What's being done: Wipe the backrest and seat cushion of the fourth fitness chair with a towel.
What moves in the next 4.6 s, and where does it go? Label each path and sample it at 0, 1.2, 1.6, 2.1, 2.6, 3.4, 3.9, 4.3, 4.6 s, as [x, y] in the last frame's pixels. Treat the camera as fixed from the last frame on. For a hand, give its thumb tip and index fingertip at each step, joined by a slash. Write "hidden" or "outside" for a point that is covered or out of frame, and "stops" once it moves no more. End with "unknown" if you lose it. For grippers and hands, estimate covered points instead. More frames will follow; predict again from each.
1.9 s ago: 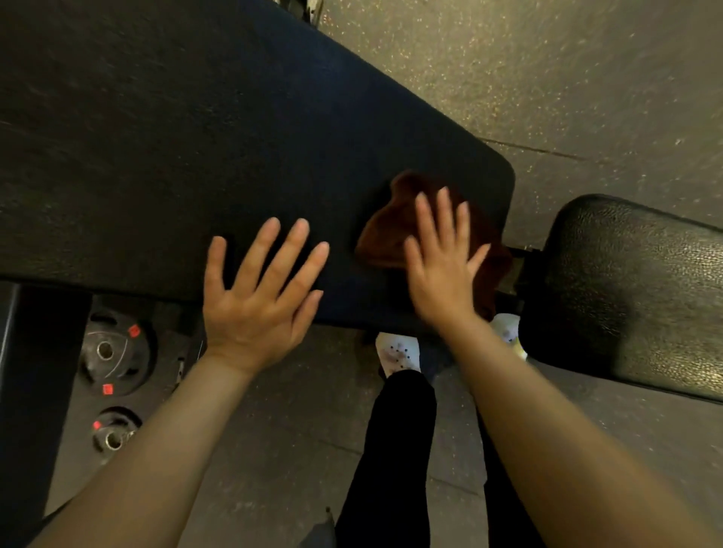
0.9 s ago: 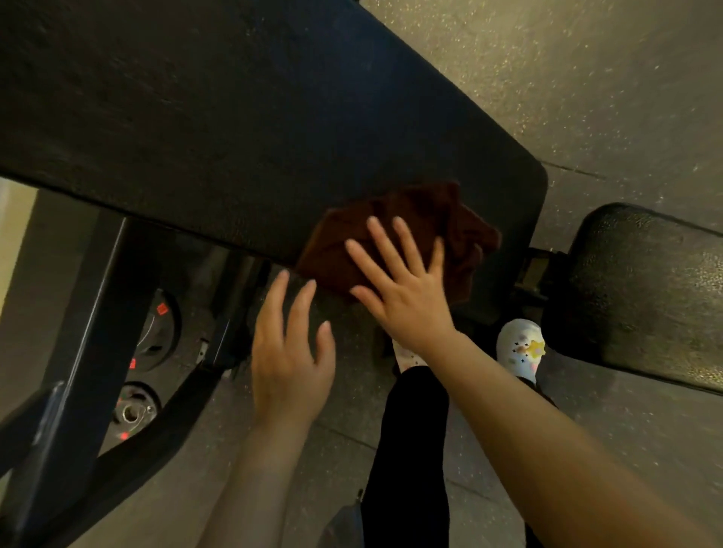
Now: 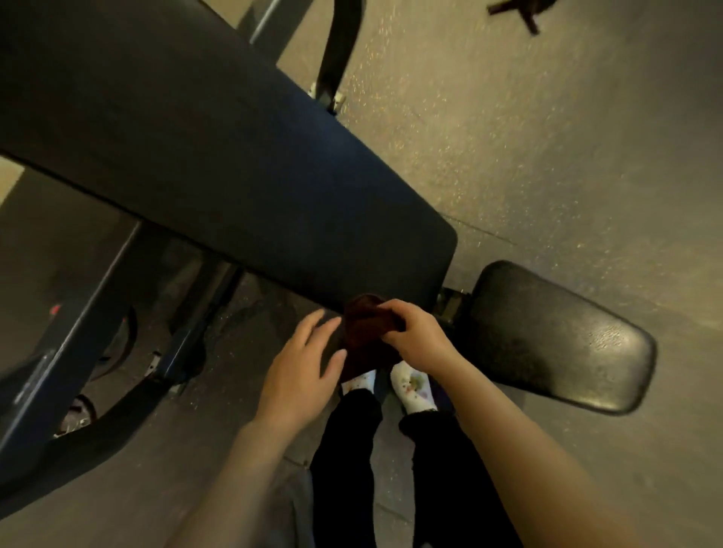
brown towel: [366, 332] [415, 432] outside outside hidden hidden outside outside outside
left hand: [343, 345]/[335, 309] [369, 448]/[384, 393] outside unknown
right hand: [381, 331]/[370, 308] [334, 440]/[369, 428] outside outside unknown

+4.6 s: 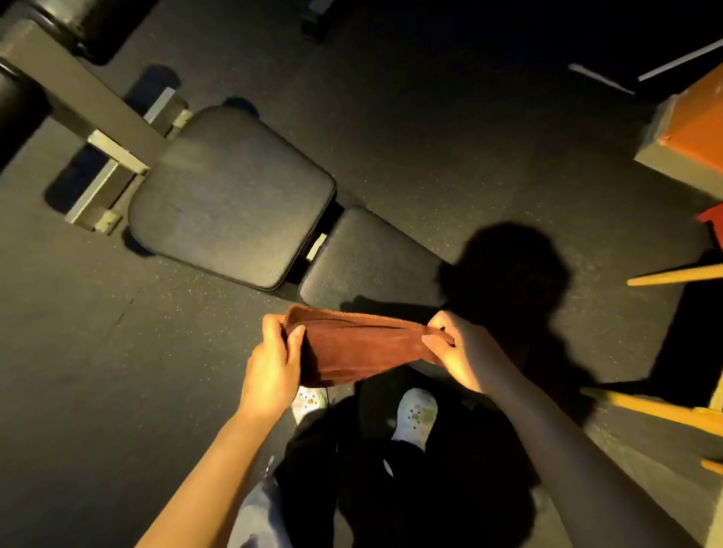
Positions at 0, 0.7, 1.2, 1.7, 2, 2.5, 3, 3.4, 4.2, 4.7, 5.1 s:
brown towel: [356, 345] [362, 294] [353, 292] [342, 285] [339, 287] [349, 279] [367, 262] [352, 271] [346, 273] [347, 273] [327, 297]
left hand: [296, 324]/[291, 327] [282, 290]/[282, 272] [278, 267]/[278, 259] [279, 265]/[280, 256] [278, 266]/[279, 257] [278, 268]/[278, 258] [275, 267]/[278, 260] [275, 266]/[277, 259] [273, 267]/[276, 261] [274, 266]/[276, 259] [284, 273]/[273, 260]
right hand: [425, 339]/[423, 331] [315, 320]/[305, 298] [313, 280]/[318, 249] [299, 303]/[298, 277] [289, 292]/[301, 265] [316, 241]/[351, 217] [342, 207]/[366, 195] [325, 240]/[344, 218] [318, 249]/[313, 242] [313, 248]/[329, 220] [298, 309]/[300, 271]

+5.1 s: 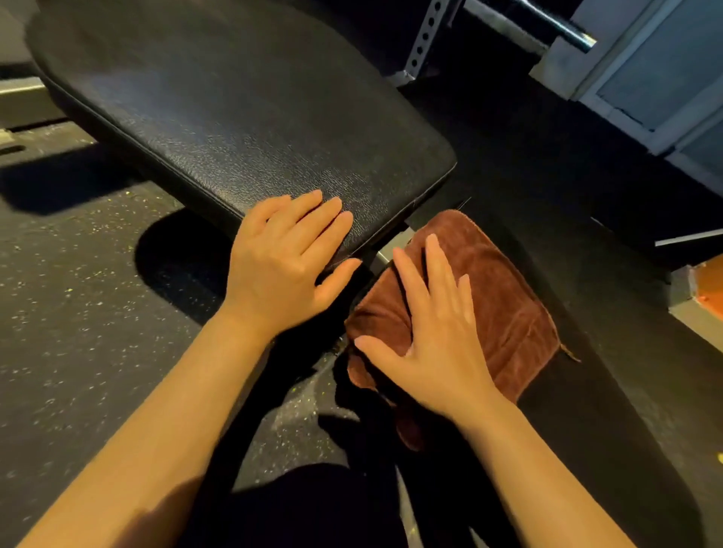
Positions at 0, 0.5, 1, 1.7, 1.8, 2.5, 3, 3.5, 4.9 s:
brown towel: [452, 320] [450, 320] [485, 350] [484, 353] [481, 349] [471, 349] [494, 387] [489, 376] [579, 520]
left hand: [351, 246]/[338, 209] [340, 257]/[329, 213] [336, 259]/[328, 216] [453, 380]/[456, 324] [445, 388]/[450, 323] [398, 289]/[407, 265] [375, 286]/[373, 250] [378, 290]/[384, 250] [520, 432]/[530, 397]
right hand: [358, 337]/[396, 246] [342, 307]/[422, 234] [387, 381]/[470, 296] [446, 428]/[483, 344] [440, 423]/[478, 341] [376, 399]/[436, 306] [437, 426]/[477, 347] [383, 369]/[449, 294] outside/[601, 516]

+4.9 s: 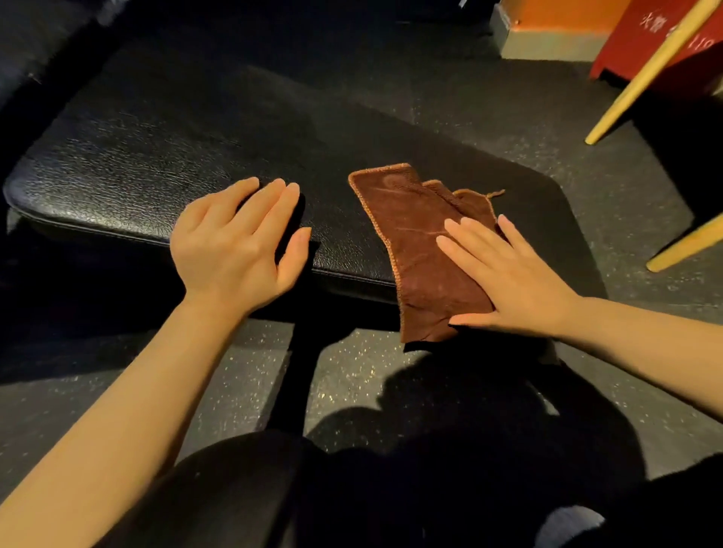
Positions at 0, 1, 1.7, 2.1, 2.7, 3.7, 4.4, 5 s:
brown towel: [432, 251] [484, 260] [533, 280] [533, 281] [530, 272] [549, 242] [547, 260] [538, 229]
left hand: [293, 214]/[284, 178] [439, 303]/[428, 215] [486, 325]/[507, 244] [491, 315]/[514, 244] [491, 314]/[497, 248] [482, 284]/[455, 233] [485, 283]/[453, 235] [478, 283]/[453, 235]
right hand: [449, 319]/[442, 233] [507, 335]/[499, 255] [544, 325]/[544, 264] [481, 322]/[488, 266] [506, 317]/[514, 253] [538, 221]/[520, 190] [532, 270]/[523, 239] [522, 189]/[529, 169]

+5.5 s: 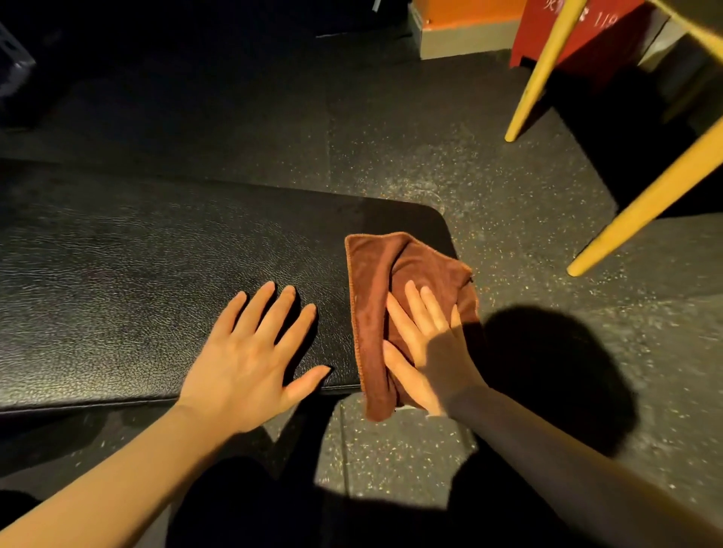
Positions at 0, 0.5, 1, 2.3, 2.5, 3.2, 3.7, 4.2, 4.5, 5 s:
brown towel: [409, 316] [407, 261] [402, 287] [268, 331] [274, 313] [338, 254] [196, 312] [296, 257] [272, 258] [110, 317]
left hand: [318, 361]/[296, 307] [323, 361]/[300, 306] [314, 350]/[298, 319] [132, 268]/[138, 225] [83, 302]/[84, 257] [72, 300]/[78, 281] [31, 315]/[17, 276] [16, 311]/[27, 287] [19, 311]/[23, 285] outside
right hand: [379, 345]/[384, 303] [362, 206]/[374, 185] [365, 299]/[376, 271] [190, 324]/[217, 268] [217, 283]/[248, 236] [280, 232]/[309, 203] [116, 300]/[132, 245] [252, 199]/[285, 174] [196, 249]/[228, 208] outside

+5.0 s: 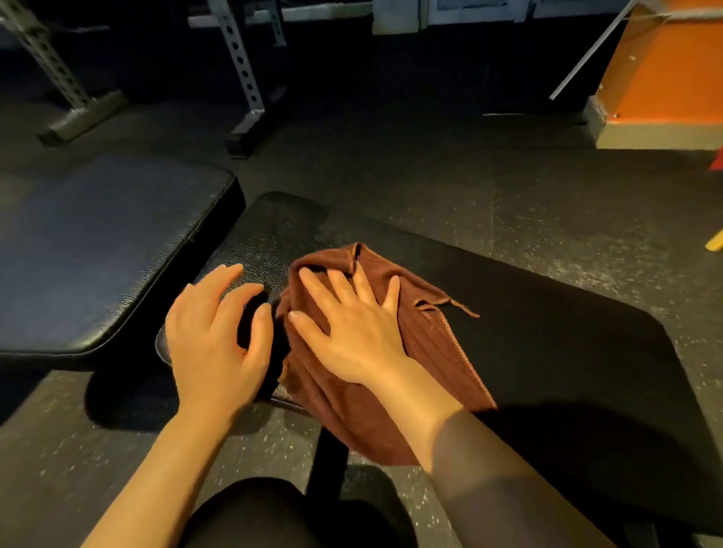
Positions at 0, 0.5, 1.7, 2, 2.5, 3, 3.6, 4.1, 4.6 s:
brown towel: [378, 350] [475, 321] [382, 292] [469, 312] [356, 302] [534, 338] [553, 347] [315, 270] [319, 323]
left hand: [259, 303]/[254, 289] [262, 305]/[262, 300] [261, 303]/[251, 283] [264, 302]/[252, 283] [263, 306]/[253, 278] [398, 353]/[381, 320] [387, 343]/[386, 322] [177, 334]/[180, 309] [239, 345]/[233, 321]
right hand: [296, 309]/[303, 266] [459, 281]/[472, 257] [357, 244]/[372, 219] [447, 277]/[467, 255] [266, 289]/[274, 243] [519, 307]/[538, 283] [487, 298]/[511, 278] [226, 241]/[250, 208] [260, 339]/[279, 279]

